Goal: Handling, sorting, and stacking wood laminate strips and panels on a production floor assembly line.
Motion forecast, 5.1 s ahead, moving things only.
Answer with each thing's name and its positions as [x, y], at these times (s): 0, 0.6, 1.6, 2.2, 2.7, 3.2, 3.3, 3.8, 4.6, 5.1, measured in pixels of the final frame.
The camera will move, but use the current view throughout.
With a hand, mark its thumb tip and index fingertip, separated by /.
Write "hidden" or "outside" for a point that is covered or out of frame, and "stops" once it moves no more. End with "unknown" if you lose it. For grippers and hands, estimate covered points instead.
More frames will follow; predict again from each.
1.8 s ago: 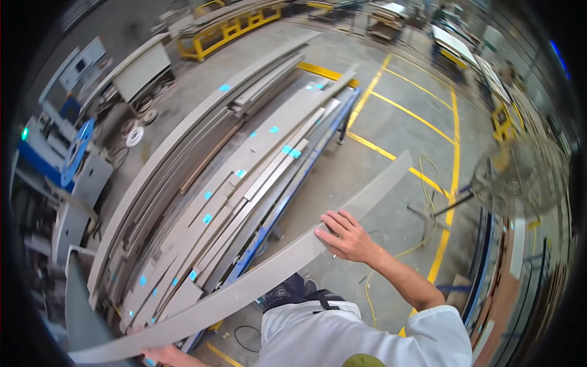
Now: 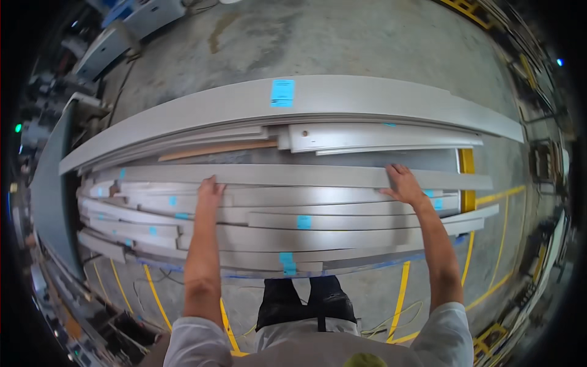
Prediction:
long narrow grey strip: [298, 175] [285, 170] [265, 159] [232, 161] stops
long wide grey strip with blue label: [280, 95] [280, 95] [280, 95] [280, 95] [246, 97] [243, 146] [248, 156] [259, 185] [284, 174] [296, 172]
left hand: [220, 176]/[219, 177] [188, 166]/[189, 166] [237, 171]/[216, 171] [210, 175]/[203, 173] [165, 129]/[179, 135] [149, 157]/[160, 150] [154, 166]/[165, 158] [166, 196]/[179, 185] [205, 179]/[216, 182] [211, 173]/[218, 171]
right hand: [386, 192]/[393, 168] [348, 180]/[357, 157] [402, 163]/[411, 161] [394, 165]/[407, 149] [370, 120]/[374, 79] [384, 183]/[392, 142] [387, 193]/[396, 154] [389, 217]/[404, 183] [382, 201]/[390, 171] [375, 186]/[382, 159]

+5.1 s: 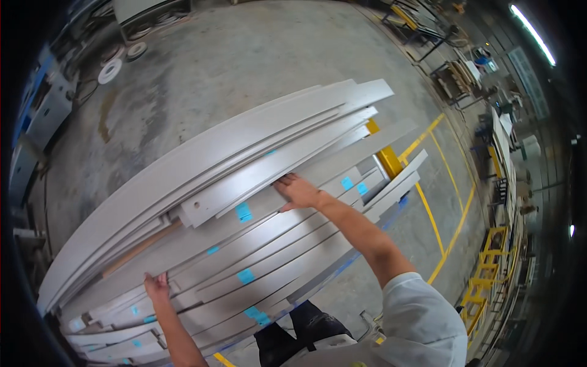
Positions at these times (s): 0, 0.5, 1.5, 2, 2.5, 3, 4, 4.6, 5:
long wide grey strip with blue label: [216, 231] [196, 238] [194, 254] [141, 190] [147, 189] [153, 180] [107, 175] stops
left hand: [146, 270]/[151, 265] [147, 268]/[150, 268] [142, 290]/[149, 291] [77, 269]/[82, 259] [82, 260]/[85, 269] [93, 262]/[71, 234] [258, 365]/outside outside outside
right hand: [284, 210]/[278, 182] [277, 212]/[267, 183] [290, 224]/[277, 196] [282, 149]/[264, 105] [248, 164]/[230, 120] [257, 153]/[239, 112] [281, 262]/[279, 245] [219, 316]/[215, 304] outside/[185, 366]

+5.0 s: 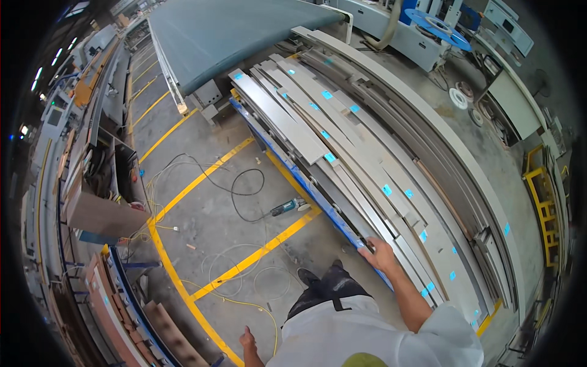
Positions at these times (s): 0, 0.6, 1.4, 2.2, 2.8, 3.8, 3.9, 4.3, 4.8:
medium grey strip with large blue label: [316, 88] [316, 88] [316, 88] [316, 88] [316, 88] [309, 83] [305, 79] [306, 80] [308, 76]
short grey strip with blue end label: [278, 115] [278, 115] [269, 113] [261, 118] [261, 111] stops
left hand: [246, 325]/[253, 334] [229, 250]/[231, 259] [271, 107]/[267, 102] [295, 105]/[295, 91] [257, 114]/[265, 128] [310, 94]/[310, 85] [315, 96]/[314, 88] [313, 106]/[315, 93] [309, 105]/[313, 95]
right hand: [361, 251]/[370, 240] [350, 169]/[366, 163] [337, 164]/[361, 149] [344, 169]/[361, 156] [342, 137]/[358, 136] [332, 116]/[355, 126] [334, 117]/[355, 128] [335, 122]/[347, 133] [328, 121]/[345, 120]

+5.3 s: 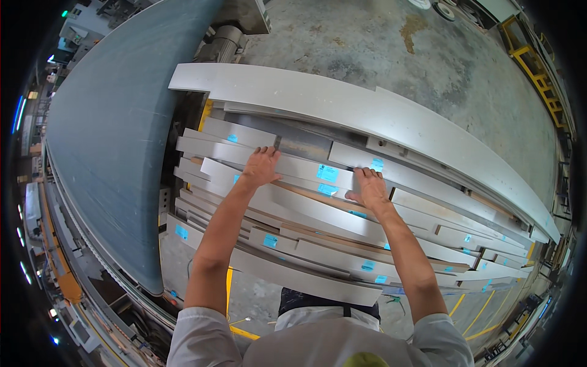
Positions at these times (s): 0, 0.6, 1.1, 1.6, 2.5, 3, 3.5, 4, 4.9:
medium grey strip with large blue label: [271, 161] [268, 174] [288, 237] [310, 224] [310, 224] [310, 224] hidden hidden hidden
medium grey strip with large blue label: [293, 182] [293, 182] [293, 182] [281, 169] [272, 156] [292, 202] [287, 247] stops
left hand: [281, 176]/[276, 153] [296, 184]/[297, 165] [312, 250]/[318, 232] [296, 179]/[287, 157] [272, 172]/[275, 144] [295, 222]/[305, 192] [306, 225]/[301, 194] [303, 183]/[299, 160] [307, 182]/[296, 162]
right hand: [350, 195]/[357, 172] [370, 212]/[380, 194] [373, 270]/[384, 249] [353, 198]/[373, 185] [341, 191]/[351, 166] [379, 252]/[393, 223] [376, 221]/[389, 211] [354, 189]/[369, 194] [359, 186]/[372, 182]

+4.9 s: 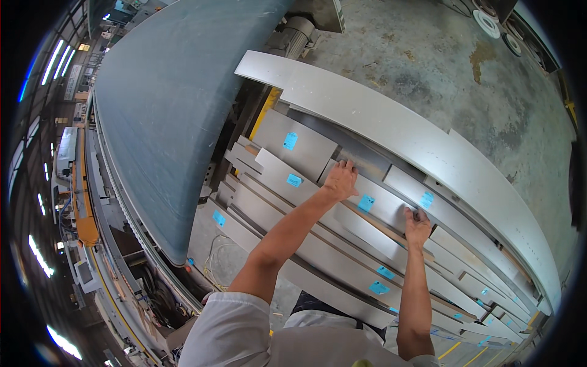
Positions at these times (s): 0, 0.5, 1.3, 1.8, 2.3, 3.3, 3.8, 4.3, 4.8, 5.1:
square grey panel with blue label: [371, 199] [375, 200] [373, 206] [375, 204] [375, 204] [368, 196] [369, 196] [390, 200] [388, 204] [414, 237]
pale grey strip with blue label: [344, 219] [344, 219] [344, 219] [344, 219] [344, 219] [344, 219] [336, 230] [334, 236] [330, 243] [341, 237]
thin brown-edged strips: [356, 210] [356, 210] [356, 210] [354, 207] [354, 207] [346, 204] [344, 207] [345, 212] [343, 221] [363, 223]
left hand: [356, 195]/[350, 173] [360, 197]/[355, 176] [357, 179]/[347, 169] [346, 174]/[329, 172] [348, 173]/[331, 170] [343, 159]/[326, 166] [338, 230]/[339, 186] [335, 241]/[341, 200] [326, 246]/[337, 212] [335, 244]/[345, 208]
right hand: [404, 212]/[417, 211] [400, 226]/[416, 211] [398, 227]/[415, 218] [404, 219]/[416, 224] [412, 221]/[422, 222] [384, 214]/[403, 197] [382, 214]/[403, 210] [411, 217]/[431, 215] [412, 222]/[439, 220] [415, 260]/[437, 256]

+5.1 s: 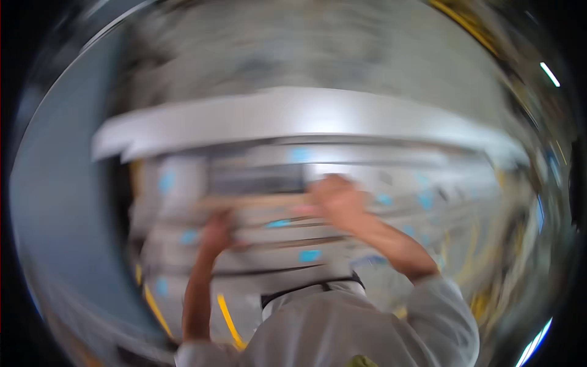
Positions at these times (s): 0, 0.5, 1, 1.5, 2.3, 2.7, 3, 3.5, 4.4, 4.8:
square grey panel with blue label: [266, 200] [392, 251] [429, 236] [389, 214] [401, 203] [404, 210] [405, 202] stops
rectangular grey panel with blue label: [176, 183] [176, 183] [176, 183] [176, 183] [152, 190] [169, 196] [167, 199] [174, 186] [365, 250] [392, 264]
thin brown-edged strips: [259, 212] [284, 197] [242, 208] [236, 213] [240, 226] stops
left hand: [246, 245]/[230, 212] [219, 237]/[210, 205] [233, 246]/[210, 207] [222, 251]/[204, 213] [164, 184]/[148, 187] [152, 199]/[144, 208] [143, 188]/[128, 199] [150, 183]/[139, 195] [213, 293]/[222, 294] [211, 275]/[230, 265]
right hand: [298, 213]/[315, 196] [421, 281]/[442, 282] [474, 267]/[478, 279] [421, 237]/[411, 247] [404, 243]/[398, 239] [406, 246]/[414, 249] [279, 210]/[281, 197] [196, 177]/[207, 170] [420, 244]/[416, 254] [423, 283]/[412, 276]

